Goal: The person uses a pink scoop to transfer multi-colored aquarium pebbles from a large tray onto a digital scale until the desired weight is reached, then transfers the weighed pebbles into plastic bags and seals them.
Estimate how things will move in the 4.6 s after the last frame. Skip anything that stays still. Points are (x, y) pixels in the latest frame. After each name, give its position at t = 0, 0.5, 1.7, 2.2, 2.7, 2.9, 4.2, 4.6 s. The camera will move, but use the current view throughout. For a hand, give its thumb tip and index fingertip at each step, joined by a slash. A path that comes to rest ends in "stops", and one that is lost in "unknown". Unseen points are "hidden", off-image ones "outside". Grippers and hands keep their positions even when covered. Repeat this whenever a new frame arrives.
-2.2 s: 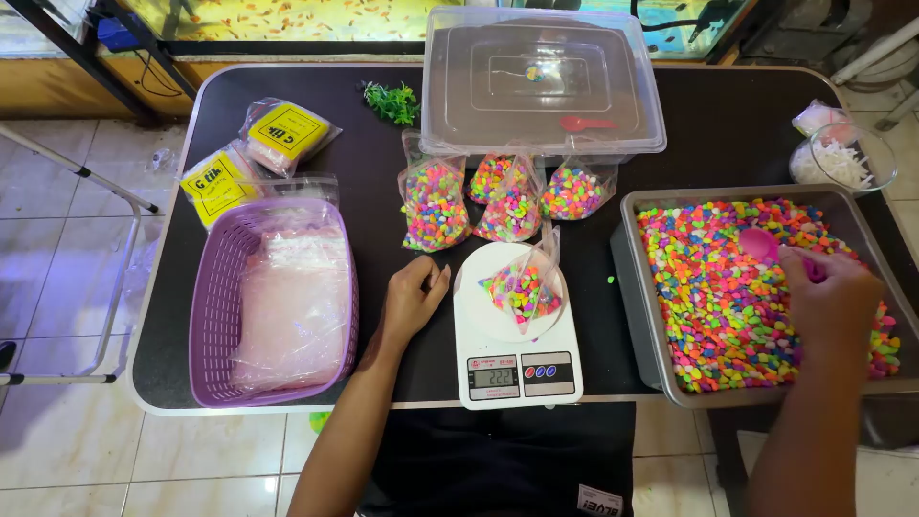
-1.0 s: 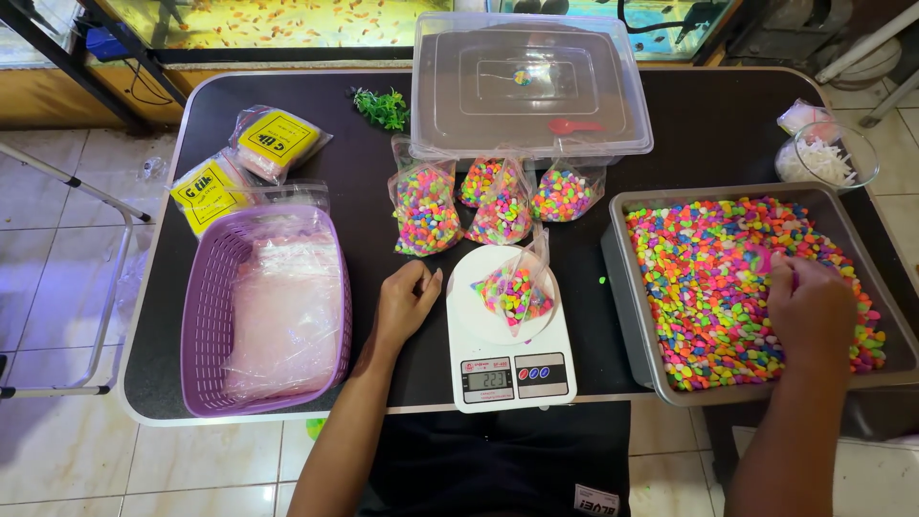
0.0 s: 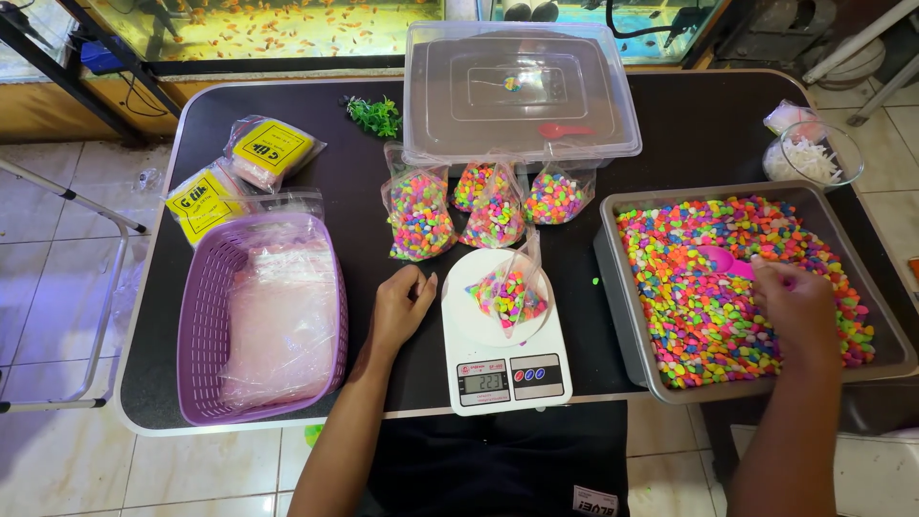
pink plastic scoop: (734, 264) (749, 258) (550, 281) (535, 260) (731, 293) (774, 344) (733, 353) (727, 344)
right hand: (755, 262)/(756, 267) (771, 256)/(793, 288) (559, 270)/(552, 285) (543, 277)/(547, 280) (753, 286)/(764, 289) (782, 322)/(793, 341) (749, 345)/(746, 362) (740, 335)/(740, 341)

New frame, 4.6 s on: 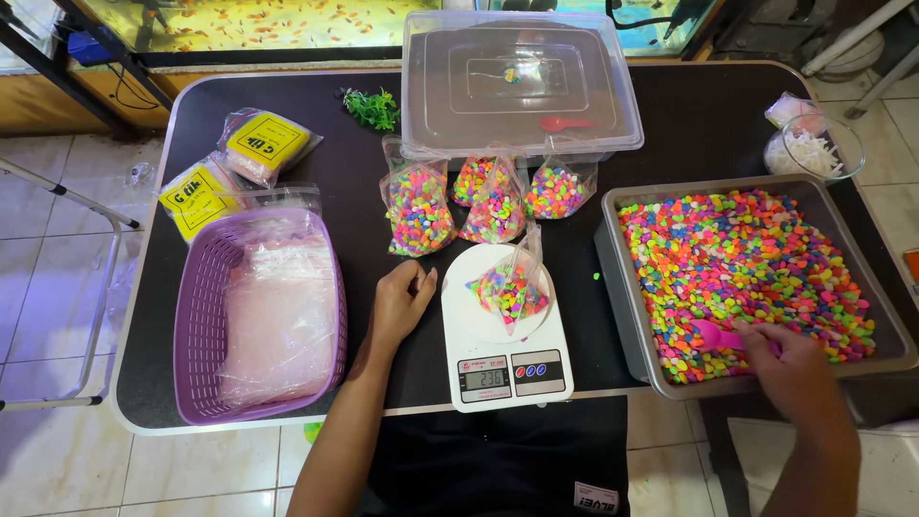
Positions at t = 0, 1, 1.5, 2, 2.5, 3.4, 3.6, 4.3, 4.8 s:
pink plastic scoop: (727, 339) (719, 336) (728, 322) (726, 299) (584, 288) (553, 281) (553, 277) (540, 264) (753, 241)
right hand: (739, 330)/(739, 336) (731, 332)/(733, 353) (747, 321)/(745, 326) (743, 297)/(739, 316) (598, 281)/(585, 285) (564, 270)/(559, 278) (550, 273)/(553, 278) (555, 283)/(552, 278) (766, 231)/(774, 235)

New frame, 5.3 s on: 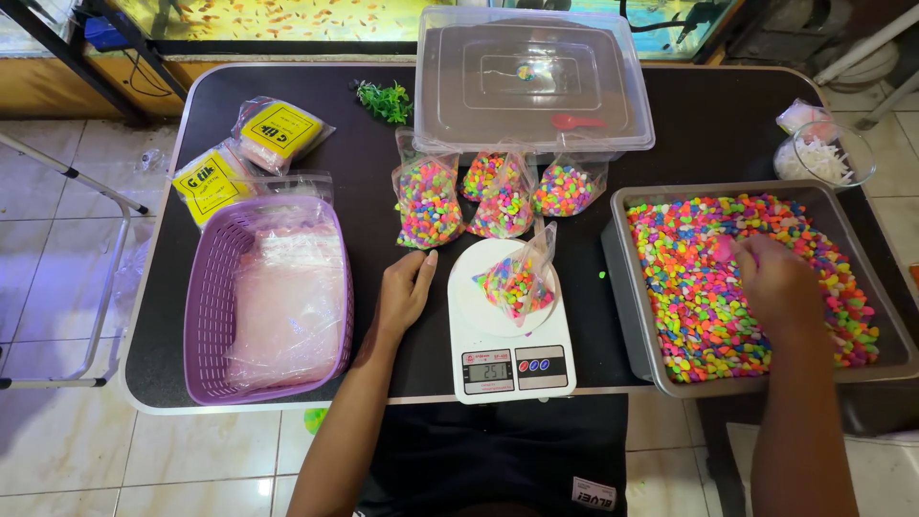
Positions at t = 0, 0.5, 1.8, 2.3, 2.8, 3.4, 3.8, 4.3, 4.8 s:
pink plastic scoop: (728, 250) (723, 260) (743, 273) (761, 259) (658, 259) (566, 284) (559, 272) (546, 277) (539, 261)
right hand: (734, 249)/(741, 258) (734, 266)/(733, 268) (755, 267)/(752, 271) (786, 265)/(776, 263) (683, 259)/(673, 253) (570, 281)/(565, 276) (547, 264)/(555, 268) (534, 278)/(539, 274) (545, 266)/(553, 267)

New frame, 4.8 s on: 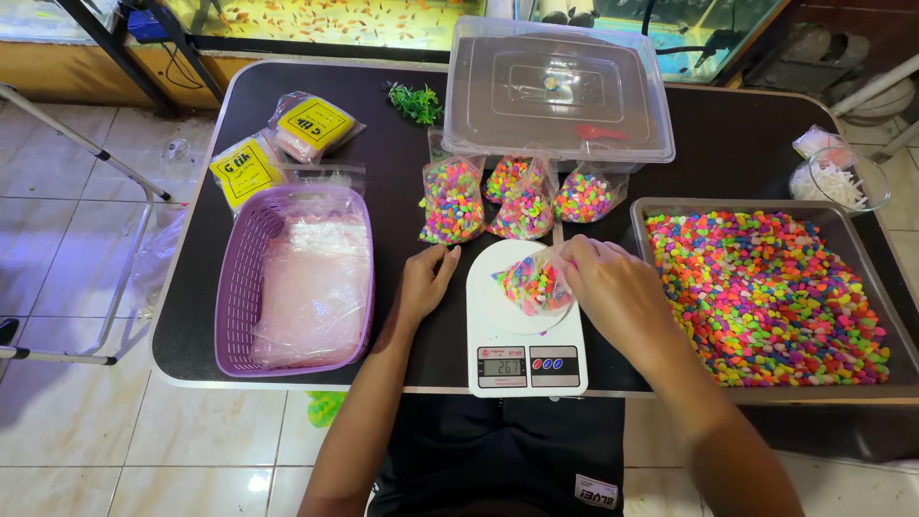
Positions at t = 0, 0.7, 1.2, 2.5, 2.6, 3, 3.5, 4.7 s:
pink plastic scoop: (559, 261) hidden hidden (767, 303) (746, 292) (724, 285) (728, 286) (722, 293)
right hand: (565, 266)/(572, 267) (547, 291)/(551, 290) (555, 292)/(554, 287) (773, 300)/(781, 303) (748, 288)/(756, 289) (730, 284)/(729, 291) (739, 287)/(741, 284) (734, 292)/(737, 291)

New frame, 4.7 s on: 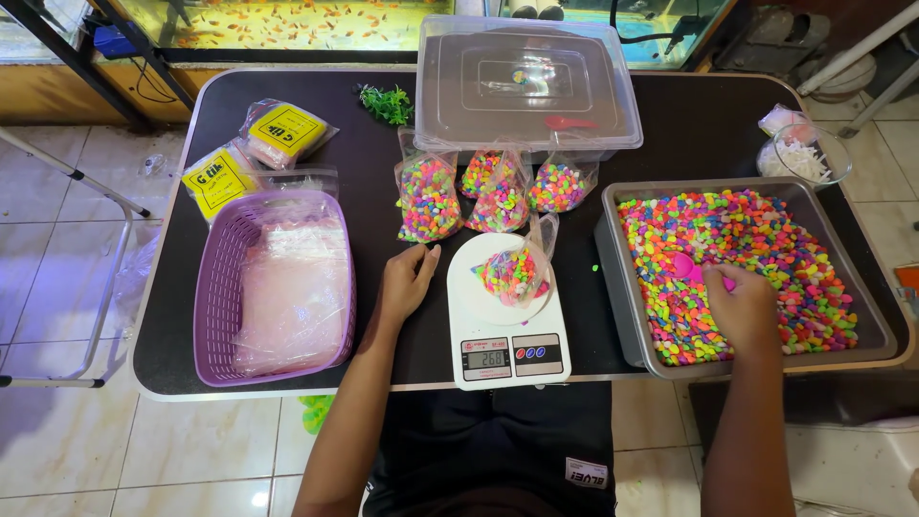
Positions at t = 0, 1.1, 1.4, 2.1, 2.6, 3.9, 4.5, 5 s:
pink plastic scoop: (696, 271) (722, 256) (707, 246) (560, 262) (564, 264) (709, 258) (717, 284) (714, 286)
right hand: (707, 269)/(711, 269) (738, 261)/(734, 275) (726, 255)/(713, 255) (564, 258)/(563, 256) (561, 263)/(566, 263) (706, 251)/(709, 254) (717, 274)/(717, 279) (721, 275)/(723, 284)

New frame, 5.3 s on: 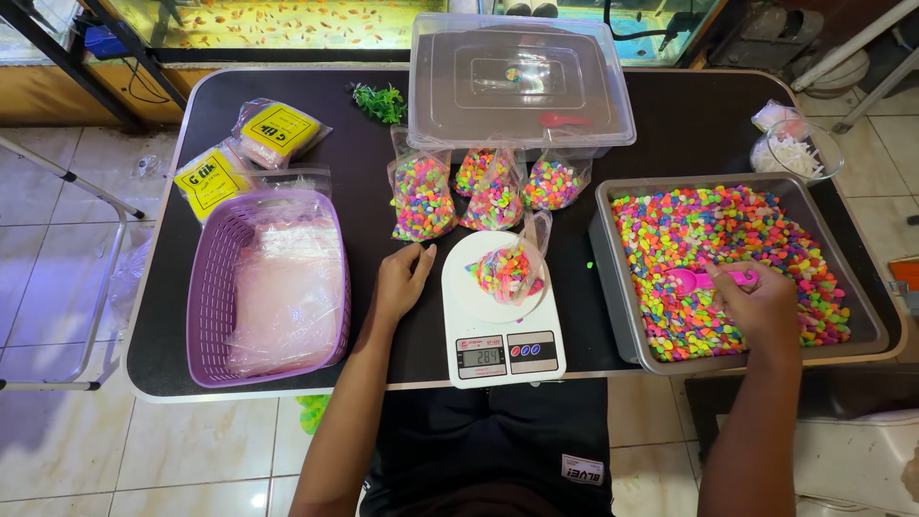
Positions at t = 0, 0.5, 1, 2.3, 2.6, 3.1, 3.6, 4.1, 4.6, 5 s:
pink plastic scoop: (707, 280) (707, 281) (723, 267) (542, 245) (604, 239) (689, 228) (675, 238) (679, 249) (677, 249) (686, 243)
right hand: (708, 270)/(714, 279) (716, 271)/(713, 265) (740, 258)/(737, 254) (551, 245)/(543, 230) (617, 237)/(617, 212) (691, 223)/(697, 224) (671, 250)/(672, 241) (685, 253)/(681, 249) (685, 248)/(682, 256) (696, 241)/(691, 247)

